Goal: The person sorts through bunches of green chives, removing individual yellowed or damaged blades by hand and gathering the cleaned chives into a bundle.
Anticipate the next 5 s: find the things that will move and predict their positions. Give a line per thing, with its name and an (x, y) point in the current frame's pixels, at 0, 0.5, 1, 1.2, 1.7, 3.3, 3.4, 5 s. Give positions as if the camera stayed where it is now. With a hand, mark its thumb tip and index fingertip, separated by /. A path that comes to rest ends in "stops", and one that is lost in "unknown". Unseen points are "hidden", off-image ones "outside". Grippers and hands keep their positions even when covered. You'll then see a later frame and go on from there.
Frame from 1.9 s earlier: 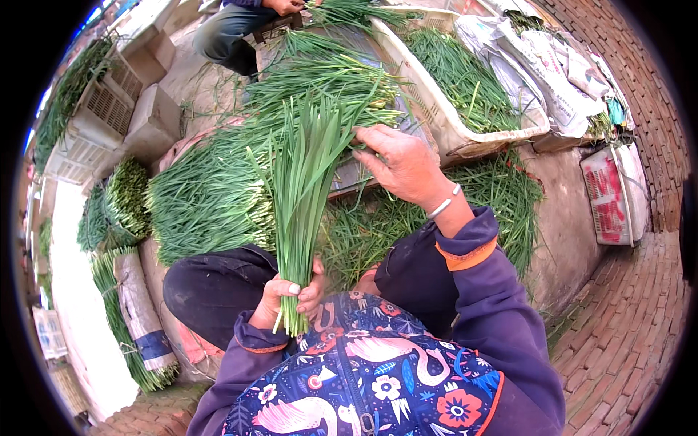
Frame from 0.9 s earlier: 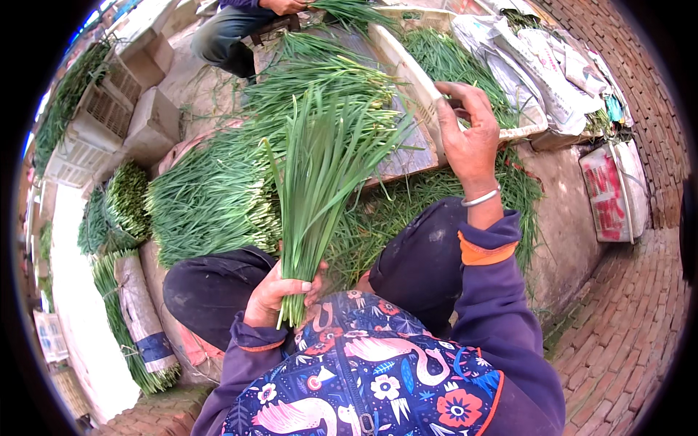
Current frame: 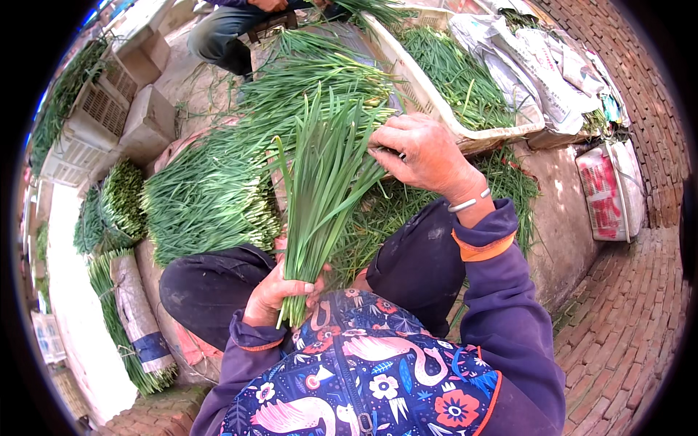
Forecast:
large bunch of green chives: (317, 202) (320, 203) (325, 203) (330, 202) (353, 210) (362, 214) (362, 214) (390, 233)
left hand: (310, 290)/(326, 267) (314, 291)/(329, 269) (317, 289)/(330, 267) (322, 286)/(330, 266) (326, 293)/(331, 277) (331, 292)/(339, 273) (331, 292)/(339, 273) (336, 282)/(342, 264)
right hand: (381, 152)/(385, 146) (381, 132)/(374, 115) (381, 140)/(380, 133) (410, 124)/(409, 117) (404, 124)/(400, 106) (403, 125)/(391, 107) (404, 126)/(395, 110) (452, 188)/(454, 177)

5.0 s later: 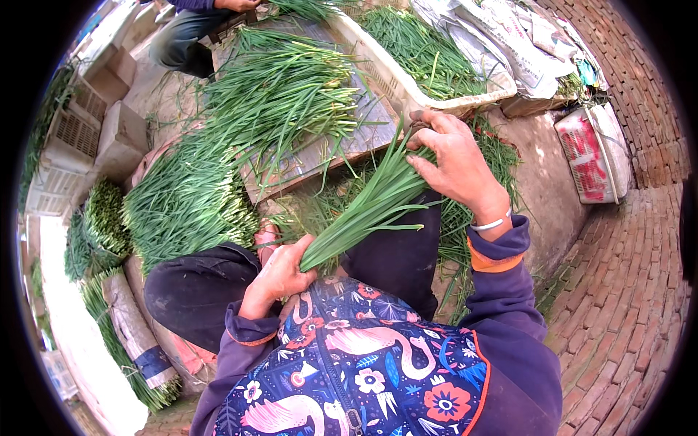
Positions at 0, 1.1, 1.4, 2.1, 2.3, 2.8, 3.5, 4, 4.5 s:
large bunch of green chives: (362, 213) (371, 212) (373, 213) (364, 212) (358, 210) (353, 215) (350, 205) (322, 134) (301, 78)
left hand: (314, 269)/(317, 251) (311, 263)/(315, 244) (312, 263)/(316, 244) (319, 271)/(320, 250) (318, 271)/(320, 249) (318, 272)/(320, 250) (315, 266)/(323, 239) (294, 215)/(287, 186) (248, 165)/(206, 98)
right hand: (418, 157)/(419, 145) (450, 153)/(449, 150) (435, 176)/(436, 169) (454, 150)/(454, 138) (426, 169)/(423, 156) (396, 172)/(400, 169) (396, 170)/(406, 175) (318, 215)/(329, 169) (333, 14)/(323, 25)

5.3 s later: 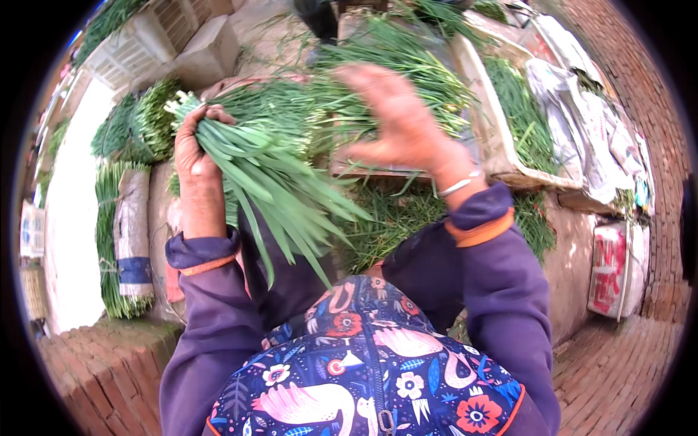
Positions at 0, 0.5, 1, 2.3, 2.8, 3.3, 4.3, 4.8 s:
large bunch of green chives: (256, 169) (228, 195) (206, 180) hidden hidden hidden hidden hidden
small bunch of green chives: hidden hidden hidden hidden hidden (423, 173) (391, 189) (345, 167)
left hand: (209, 106)/(208, 108) (197, 185)/(196, 187) (182, 164)/(182, 173) (400, 191)/(404, 189) (393, 187)/(397, 186) (406, 183)/(413, 184) (395, 196)/(402, 199) (363, 179)/(375, 177)
right hand: (360, 138)/(352, 71) (431, 140)/(438, 87) (427, 140)/(434, 89) (457, 157)/(457, 152) (476, 131)/(484, 133) (439, 208)/(443, 200) (397, 227)/(396, 229) (458, 145)/(463, 148)

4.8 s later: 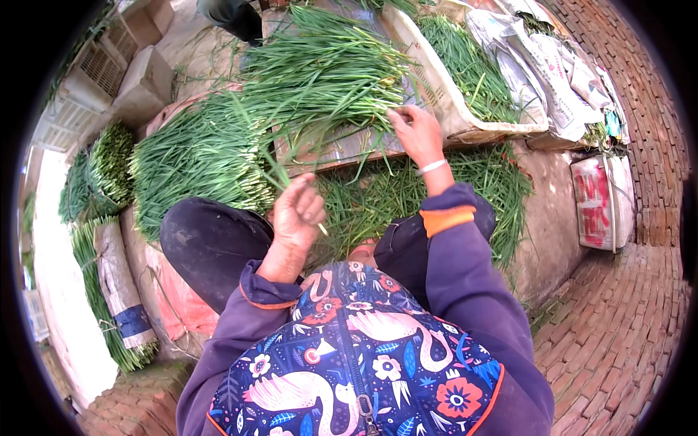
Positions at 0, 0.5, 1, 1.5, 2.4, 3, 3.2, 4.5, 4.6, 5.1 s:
small bunch of green chives: (279, 174) (316, 182) (297, 167) (306, 178) (305, 184) (312, 195) (300, 189) (307, 198) stops
left hand: (300, 181)/(312, 175) (327, 184)/(343, 178) (314, 184)/(329, 182) (325, 183)/(342, 175) (323, 185)/(342, 180) (324, 202)/(340, 198) (313, 197)/(328, 195) (329, 203)/(331, 194) (330, 203)/(331, 194) (334, 206)/(332, 193)
right hand: (393, 115)/(400, 116) (358, 224)/(361, 220) (396, 102)/(403, 107) (360, 217)/(363, 213) (424, 152)/(427, 149) (354, 242)/(360, 238) (347, 247)/(352, 243) (350, 231)/(346, 242) (355, 229)/(352, 240) (355, 224)/(352, 232)

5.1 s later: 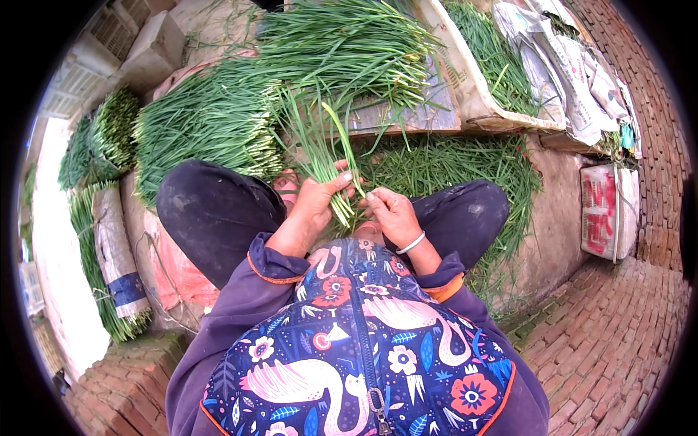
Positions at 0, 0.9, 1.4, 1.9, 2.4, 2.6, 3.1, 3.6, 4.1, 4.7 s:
small bunch of green chives: (323, 166) (327, 157) (291, 151) (295, 158) (300, 156) (302, 158) (310, 162) (298, 165) (306, 174) (307, 173)
left hand: (349, 176)/(348, 164) (348, 169)/(352, 160) (306, 153)/(313, 151) (320, 160)/(324, 158) (326, 159)/(336, 154) (329, 159)/(340, 152) (333, 165)/(338, 155) (331, 170)/(327, 157) (333, 183)/(335, 170) (329, 183)/(334, 167)
right hand: (369, 197)/(365, 206) (356, 187)/(359, 190) (421, 80)/(424, 77) (421, 66)/(432, 66) (411, 58)/(418, 58) (414, 111)/(421, 111) (363, 198)/(370, 195) (372, 167)/(368, 164) (333, 127)/(323, 132) (349, 128)/(331, 126)

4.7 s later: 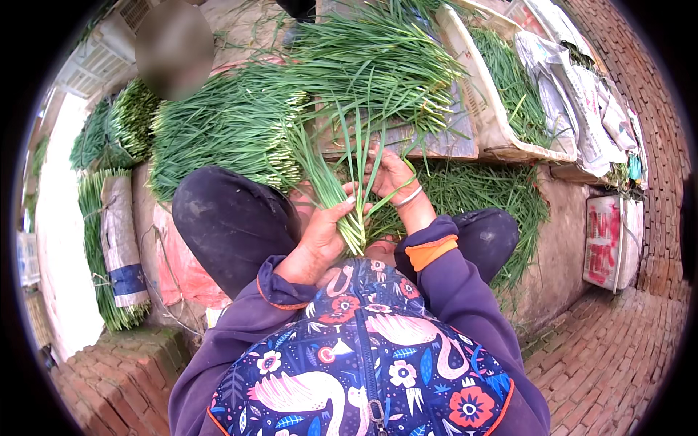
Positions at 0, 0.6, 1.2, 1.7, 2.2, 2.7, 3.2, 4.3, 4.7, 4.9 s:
small bunch of green chives: (329, 187) (325, 189) (331, 189) (324, 183) (332, 187) (333, 186) (325, 187) (321, 175) (309, 169) (284, 159)
left hand: (351, 200)/(356, 185) (348, 197)/(352, 183) (353, 197)/(355, 182) (345, 187)/(344, 172) (358, 195)/(359, 180) (350, 193)/(356, 181) (343, 196)/(354, 185) (345, 188)/(342, 182) (327, 171)/(327, 164) (307, 157)/(308, 150)
right hand: (374, 148)/(356, 144) (389, 161)/(383, 166) (394, 209)/(389, 212) (393, 232)/(389, 237) (535, 306)/(530, 299) (384, 206)/(386, 207) (372, 215)/(372, 215) (351, 212)/(353, 205) (377, 218)/(379, 218) (414, 234)/(421, 224)

